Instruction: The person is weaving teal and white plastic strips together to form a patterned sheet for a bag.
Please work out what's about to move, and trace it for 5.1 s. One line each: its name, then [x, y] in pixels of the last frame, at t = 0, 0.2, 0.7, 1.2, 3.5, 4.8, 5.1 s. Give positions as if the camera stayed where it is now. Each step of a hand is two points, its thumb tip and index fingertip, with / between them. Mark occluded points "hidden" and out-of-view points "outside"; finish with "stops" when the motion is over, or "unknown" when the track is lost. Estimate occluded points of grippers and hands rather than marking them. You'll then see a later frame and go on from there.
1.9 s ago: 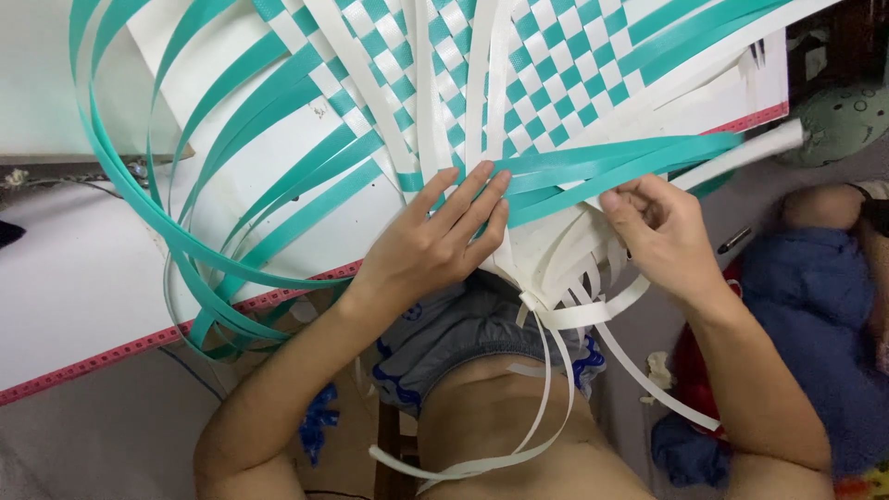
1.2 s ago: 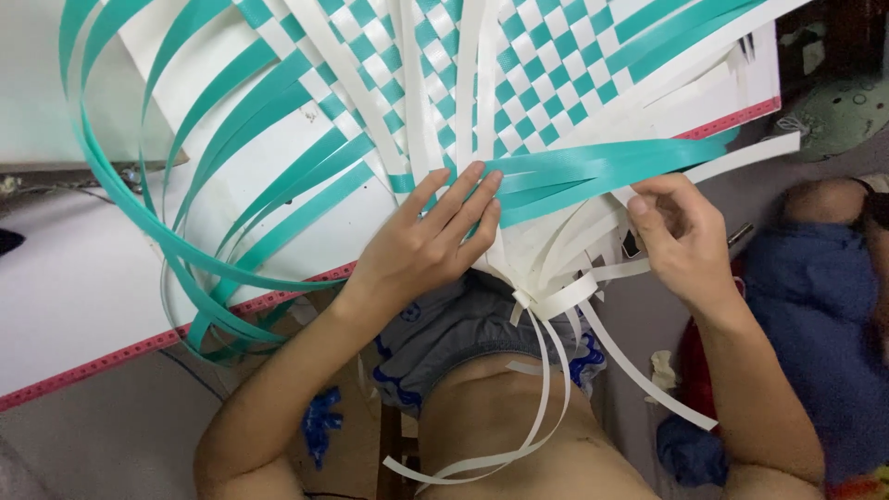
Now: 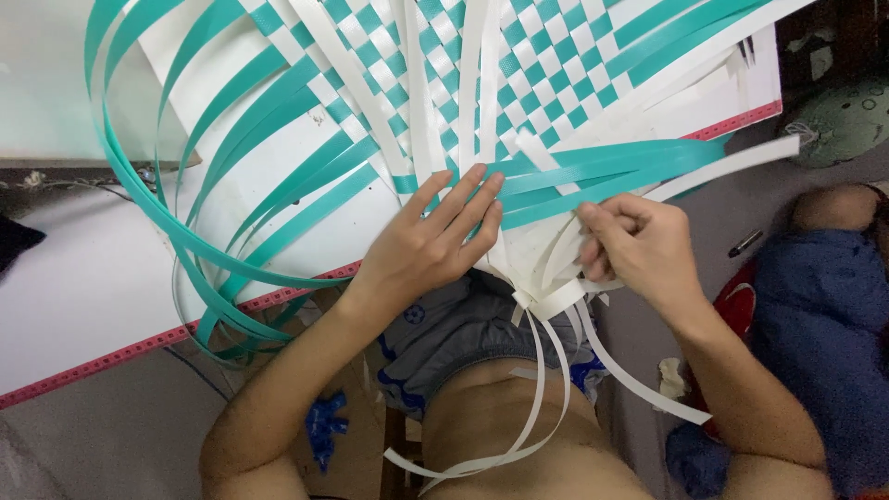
white plastic strip: [586, 211] [573, 210] [601, 208] [531, 151] [538, 130] [568, 130] [568, 130]
white plastic strip: hidden hidden hidden hidden hidden [520, 311] [508, 282]
left hand: [486, 214]/[497, 205] [489, 215]/[495, 208] [492, 205]/[492, 213] [493, 203]/[490, 214] [479, 206]/[537, 213] [482, 213]/[508, 211] [478, 215]/[502, 203]
right hand: [582, 206]/[582, 239] [582, 209]/[576, 231] [599, 219]/[611, 204] [526, 167]/[531, 146] [539, 171]/[514, 152] [518, 301]/[531, 290] [522, 276]/[509, 268]

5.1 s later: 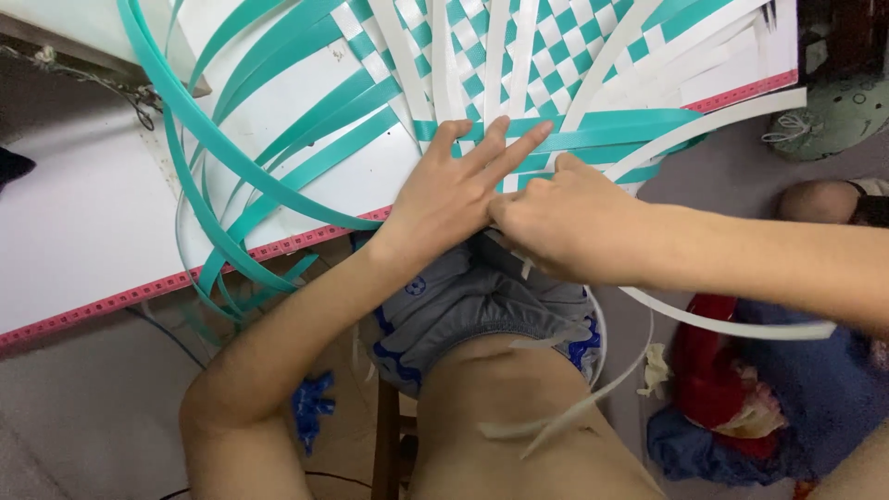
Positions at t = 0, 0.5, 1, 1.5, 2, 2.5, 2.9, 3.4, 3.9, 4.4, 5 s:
teal and white woven sheet: [493, 61] [494, 62] [495, 58] [497, 54] [497, 49] [499, 46] [495, 41] [497, 41] [496, 45] stops
white plastic strip: [525, 243] [530, 240] [519, 235] [540, 245] [536, 221] [549, 236] [550, 257] [749, 265] [748, 150] [796, 74] [596, 234]
left hand: [497, 173]/[522, 162] [501, 169]/[527, 150] [514, 172]/[564, 164] [506, 163]/[561, 168] [499, 164]/[554, 175] [511, 165]/[563, 173] [501, 166]/[545, 169] [494, 159]/[559, 179] [491, 157]/[561, 182] [495, 156]/[563, 178] [508, 174]/[541, 179]
right hand: [539, 237]/[527, 229] [540, 247]/[524, 258] [587, 246]/[534, 254] [586, 264]/[568, 256] [592, 237]/[571, 238] [537, 245]/[534, 233] [582, 198]/[576, 190] [748, 297]/[737, 249] [762, 148]/[762, 149] [788, 80]/outside [595, 233]/[577, 232]

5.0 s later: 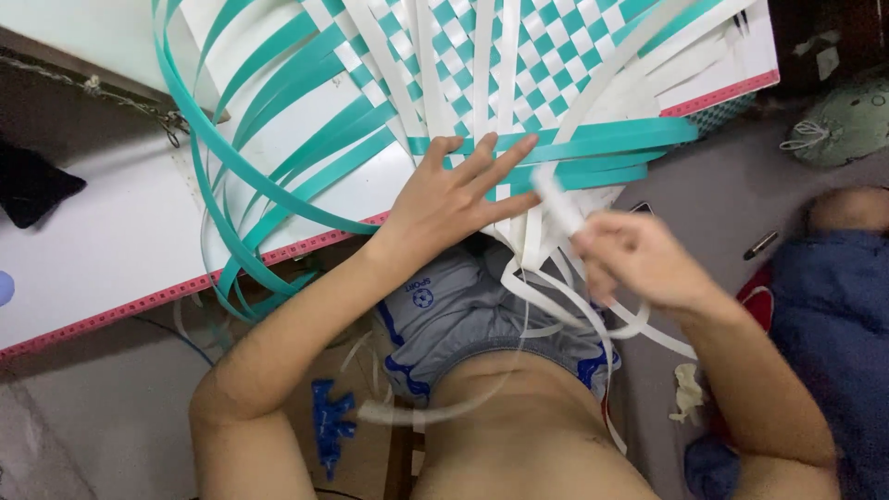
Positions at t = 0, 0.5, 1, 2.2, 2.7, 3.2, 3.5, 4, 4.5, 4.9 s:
white plastic strip: [583, 239] [578, 275] [580, 265] [589, 261] [595, 261] [587, 266] [581, 261] [585, 260] stops
left hand: [500, 188]/[529, 189] [501, 183]/[540, 167] [494, 177]/[540, 160] [495, 171]/[538, 157] [508, 182]/[545, 183] [493, 170]/[554, 186] stops
right hand: [582, 238]/[566, 238] [550, 254]/[563, 299] [553, 245]/[556, 295] [577, 250]/[566, 307] [588, 244]/[572, 306] [572, 237]/[560, 262] [568, 227]/[559, 251] [574, 231]/[566, 257] [579, 235]/[570, 259] [581, 231]/[572, 254]

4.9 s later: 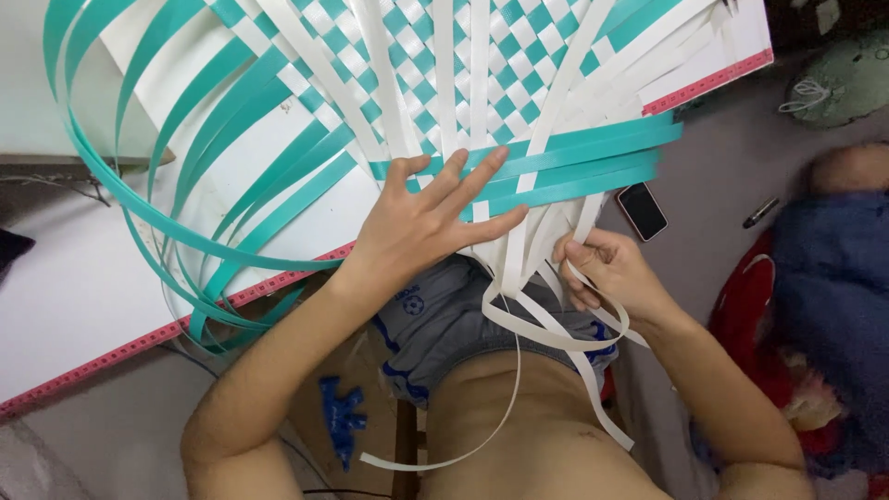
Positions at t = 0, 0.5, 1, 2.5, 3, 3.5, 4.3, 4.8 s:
white plastic strip: [575, 272] [569, 246] [535, 241] [483, 99] [503, 58] [496, 61] [485, 67] [482, 69]
left hand: [463, 182]/[528, 200] [469, 184]/[527, 199] [463, 181]/[529, 192] [464, 182]/[511, 180] [468, 182]/[524, 194] [470, 185]/[525, 200] [478, 178]/[537, 209] [475, 186]/[528, 202]
right hand: [566, 239]/[557, 262] [553, 212]/[549, 252] [511, 213]/[569, 266] [472, 92]/[492, 92] outside unknown

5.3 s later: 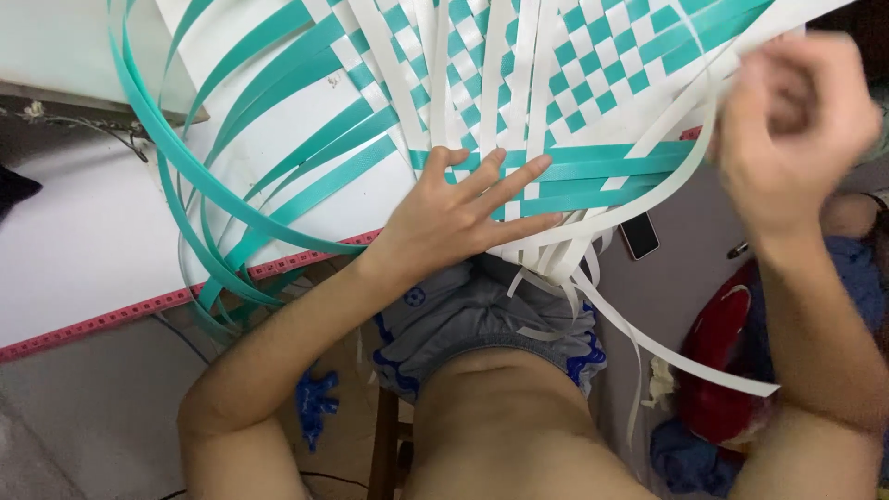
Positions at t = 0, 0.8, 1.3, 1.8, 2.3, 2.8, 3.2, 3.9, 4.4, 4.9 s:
teal and white woven sheet: [493, 83] [494, 85] [495, 85] [498, 82] [503, 74] [495, 72] [488, 70] [477, 58] [499, 55] [495, 38]
left hand: [500, 182]/[568, 212] [500, 182]/[569, 216] [503, 184]/[566, 214] [507, 186]/[568, 212] [518, 197]/[565, 218] [522, 206]/[545, 221] [516, 205]/[540, 223] [544, 273]/[538, 243] [537, 236]/[528, 253] [540, 241]/[555, 234]
right hand: [738, 64]/[740, 71] [674, 139]/[676, 172] [601, 230]/[598, 247] [556, 133]/[563, 94] [575, 98]/[582, 69] [554, 79]/[561, 72] [533, 61]/[543, 47] [484, 32]/[498, 51] [473, 53]/[486, 61] [501, 25]/[529, 58]

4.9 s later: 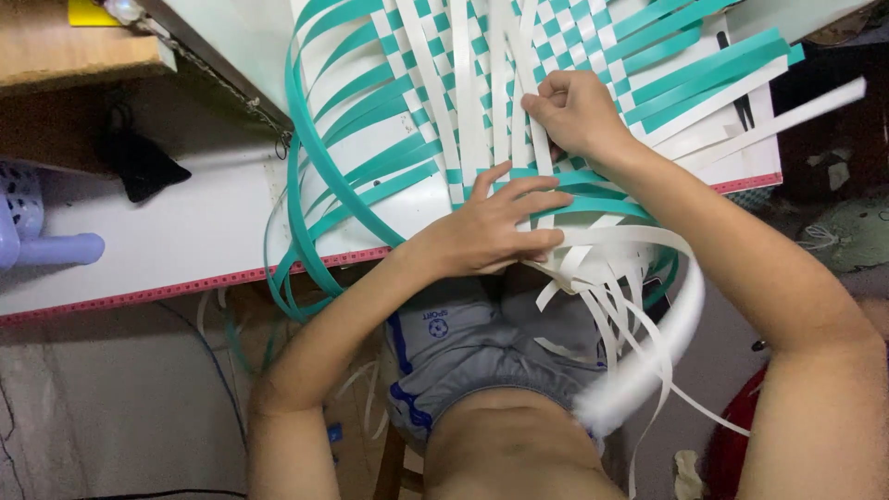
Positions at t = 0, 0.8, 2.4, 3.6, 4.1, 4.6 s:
teal and white woven sheet: [517, 97] [516, 96] [522, 89] [509, 75] [534, 62] [527, 61]
left hand: [545, 248]/[557, 240] [498, 163]/[538, 159] [510, 101]/[489, 120] [530, 111]/[521, 125] [554, 98]/[534, 111] [532, 105]/[529, 121]
right hand: [523, 94]/[542, 116] [490, 83]/[509, 98] [865, 256]/[847, 267] [706, 118]/[680, 89] [622, 255]/[619, 257] [640, 140]/[656, 147]

